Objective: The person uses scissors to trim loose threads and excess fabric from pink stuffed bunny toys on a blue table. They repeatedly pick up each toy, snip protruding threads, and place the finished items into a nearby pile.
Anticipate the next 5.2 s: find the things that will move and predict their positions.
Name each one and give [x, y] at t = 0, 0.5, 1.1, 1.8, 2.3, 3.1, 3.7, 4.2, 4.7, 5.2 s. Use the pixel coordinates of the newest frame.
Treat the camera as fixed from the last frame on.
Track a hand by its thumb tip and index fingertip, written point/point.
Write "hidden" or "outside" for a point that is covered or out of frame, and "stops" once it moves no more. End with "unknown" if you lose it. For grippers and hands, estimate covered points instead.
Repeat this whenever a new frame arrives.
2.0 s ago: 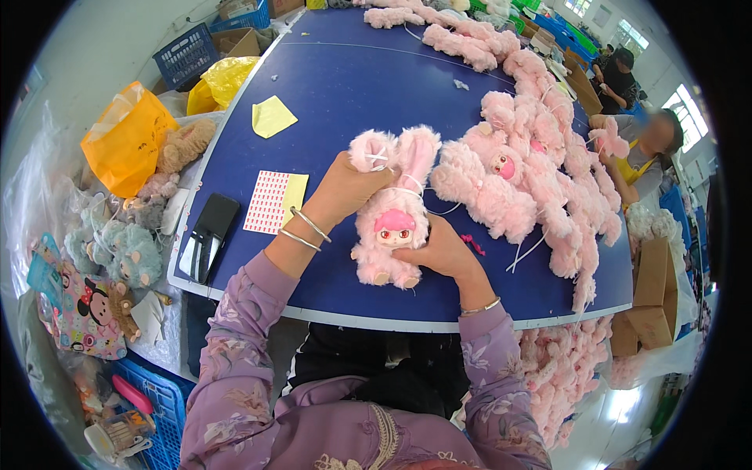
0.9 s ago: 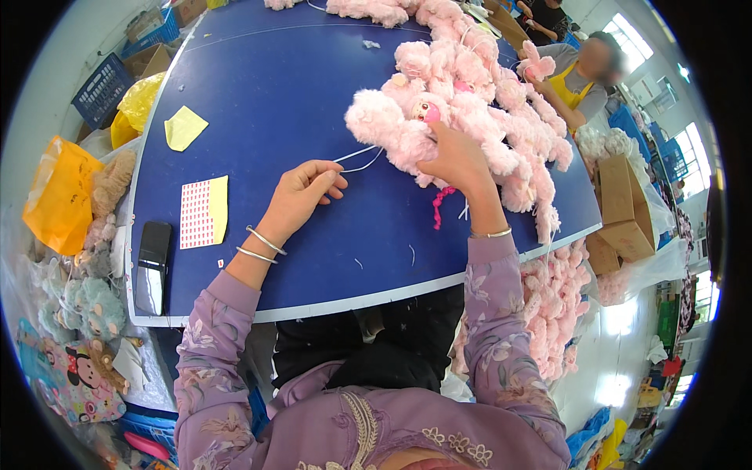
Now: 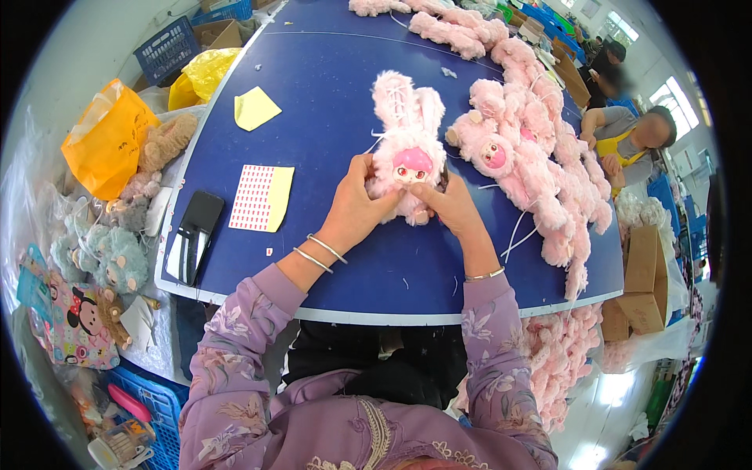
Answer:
thread snips with pink cord: [444, 180] [446, 183] [445, 176] [420, 190] [436, 186] [410, 186] [410, 187] [436, 192] [483, 170] [455, 181]
pink plush bunny: [408, 153] [405, 148] [393, 161] [385, 142] [394, 148] [398, 158] [401, 160] [403, 156] [412, 158] [388, 133]
left hand: [399, 188]/[379, 162] [380, 173]/[385, 157] [389, 174]/[399, 179] [376, 176]/[381, 154] [381, 176]/[384, 159] [383, 180]/[391, 176] [389, 184]/[395, 174] [386, 185]/[394, 174] [386, 194]/[393, 162] [384, 170]/[384, 148]
right hand: [413, 181]/[415, 171] [414, 189]/[419, 197] [415, 176]/[418, 187] [401, 191]/[410, 182] [407, 189]/[403, 191] [413, 195]/[416, 189] [410, 195]/[413, 190] [417, 200]/[417, 184] [458, 177]/[456, 158] [453, 161]/[431, 162]

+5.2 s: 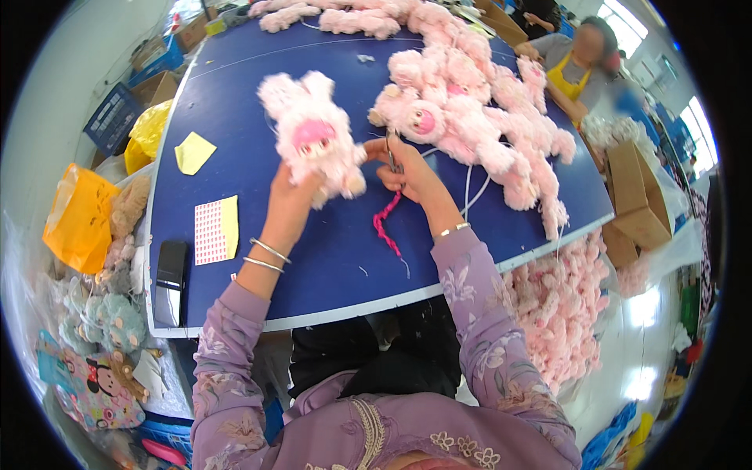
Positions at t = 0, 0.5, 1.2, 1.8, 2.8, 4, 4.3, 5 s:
thread snips with pink cord: [394, 161] [388, 165] [445, 131] [421, 135] [403, 153] [498, 139] [593, 213] [398, 165]
pink plush bunny: [314, 136] [630, 281] hidden hidden hidden hidden hidden hidden
pink plush bunny: [421, 119] [424, 120] [390, 150] [348, 164] [358, 163] [353, 175] [353, 170] [355, 142]
long white thread: hidden hidden hidden hidden hidden [402, 221] [479, 246] hidden
left hand: [318, 171]/[315, 150] [397, 104]/[389, 81] [344, 151]/[340, 145] [317, 167]/[318, 156] [356, 196]/[343, 173] [344, 198]/[333, 176] [347, 193]/[325, 176] [348, 195]/[331, 182]
right hand: [385, 142]/[366, 150] [375, 175]/[371, 187] [430, 124]/[421, 134] [403, 133]/[397, 153] [379, 164]/[374, 172] [475, 159]/[469, 161] [558, 198]/[553, 206] [367, 177]/[365, 167]

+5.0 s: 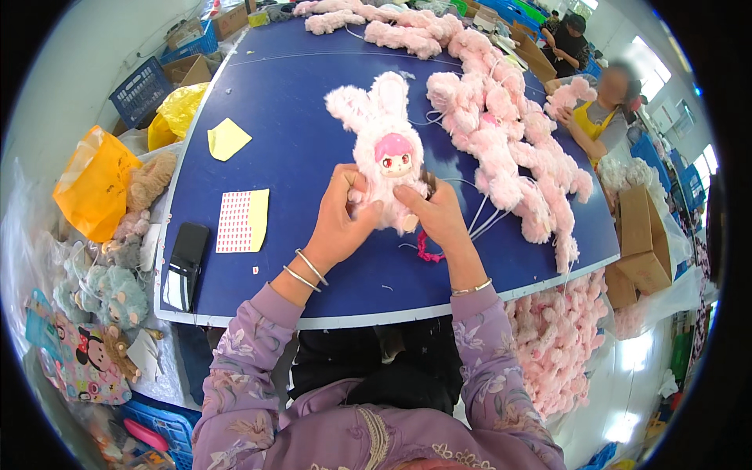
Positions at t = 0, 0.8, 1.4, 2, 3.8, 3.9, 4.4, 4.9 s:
thread snips with pink cord: [429, 183] [435, 199] [437, 196] [443, 194] [454, 188] [489, 185] [453, 208] [456, 197]
pink plush bunny: [389, 155] [389, 172] [396, 165] [406, 192] [405, 158] [445, 144] [619, 354] hidden
left hand: [379, 205]/[363, 191] [389, 207]/[381, 171] [383, 200]/[380, 191] [381, 206]/[377, 193] [376, 192]/[380, 170] [372, 191]/[379, 169] [382, 202]/[387, 205] [265, 134]/[276, 128]
right hand: [399, 190]/[395, 181] [405, 207]/[401, 194] [415, 195]/[407, 197] [406, 213]/[409, 176] [456, 186]/[451, 176] [487, 182]/[483, 169] [439, 213]/[436, 216] [439, 205]/[435, 214]

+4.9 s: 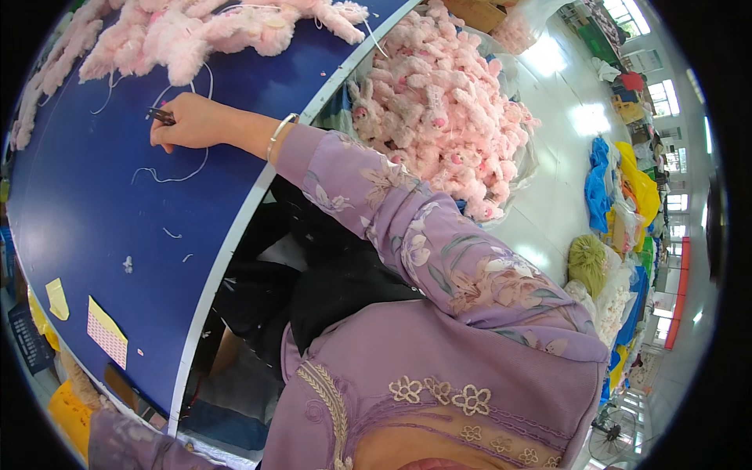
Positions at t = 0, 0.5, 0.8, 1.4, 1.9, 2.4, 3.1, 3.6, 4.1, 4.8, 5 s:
thread snips with pink cord: [162, 116] [164, 118] [164, 116] [207, 72] [61, 237] [81, 205] [106, 174] [109, 140] [95, 147] [100, 146] [102, 146]
pink plush bunny: [180, 45] [180, 45] [180, 45] [171, 55] [84, 268] [116, 220] [131, 220] [120, 232] [136, 229] [143, 239] [140, 235]
left hand: [34, 310]/[34, 292] [42, 329]/[34, 314] [44, 337]/[34, 324] [51, 344]/[36, 336] [120, 245]/[85, 242] [93, 251]/[94, 238] [89, 228]/[95, 212] [120, 228]/[109, 212] [142, 227]/[129, 205] [137, 251]/[135, 215] [141, 243]/[136, 213]
right hand: [155, 144]/[165, 149] [156, 145]/[165, 150] [156, 139]/[163, 145] [200, 74]/[205, 66] [61, 261]/[58, 236] [102, 209]/[98, 209] [100, 196]/[103, 199] [92, 151]/[108, 165] [89, 180]/[105, 170] [101, 182]/[103, 179] [93, 178]/[106, 179]

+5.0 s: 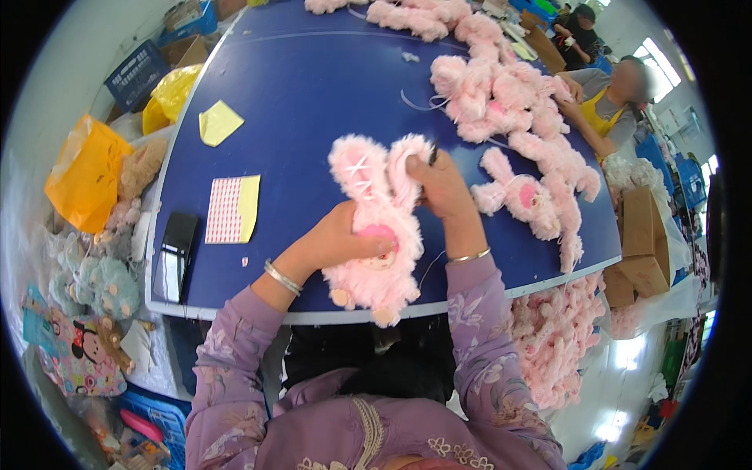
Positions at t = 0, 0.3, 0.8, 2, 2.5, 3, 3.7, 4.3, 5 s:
thread snips with pink cord: [431, 155] [432, 148] [427, 153] [401, 140] [397, 134] [391, 139] [368, 155] [348, 169] [351, 174]
pink plush bunny: [378, 229] [374, 225] [376, 231] [350, 207] [334, 214] [317, 189] [306, 171] [310, 185] [313, 192]
left hand: [389, 243]/[394, 217] [389, 244]/[389, 216] [391, 249]/[391, 225] [342, 217]/[345, 198] [323, 199]/[319, 183] [304, 169]/[311, 165] [276, 113]/[293, 116] [282, 122]/[291, 121] [298, 136]/[304, 132]
right hand: [402, 157]/[403, 170] [407, 149]/[410, 169] [402, 167]/[404, 177] [381, 146]/[373, 159] [376, 146]/[377, 157] [366, 152]/[365, 164] [326, 209]/[325, 172] [333, 216]/[327, 184] [338, 222]/[329, 191]

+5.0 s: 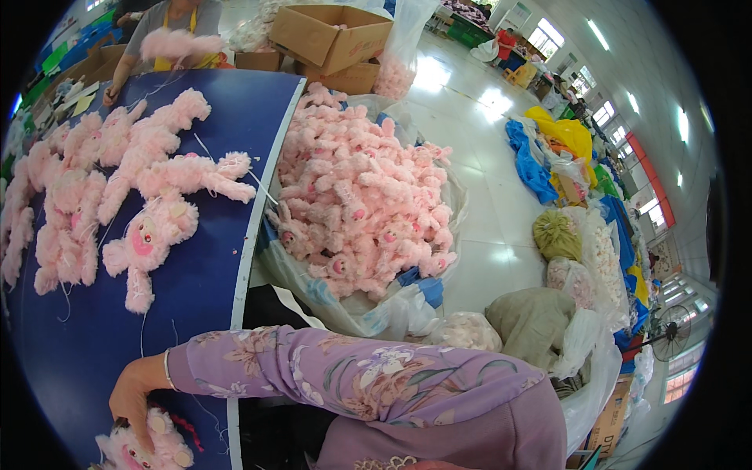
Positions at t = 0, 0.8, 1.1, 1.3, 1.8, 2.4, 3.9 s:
thread snips with pink cord: [121, 422] [100, 390] [106, 389] [110, 391] [112, 380] [110, 389] [105, 396]
pink plush bunny: [141, 449] [105, 418] [102, 418] [105, 420] [105, 408] [100, 415] [98, 425]
left hand: [100, 443]/[97, 430] [132, 440]/[123, 433] [139, 433]/[123, 421] [122, 437]/[119, 419] [125, 429]/[116, 410] [128, 438]/[114, 423] [130, 435]/[115, 424]
right hand: [158, 452]/[138, 437] [123, 426]/[108, 404] [122, 419]/[113, 409] [120, 417]/[117, 406] [124, 410]/[124, 399] [128, 421]/[115, 408] [127, 426]/[115, 410]

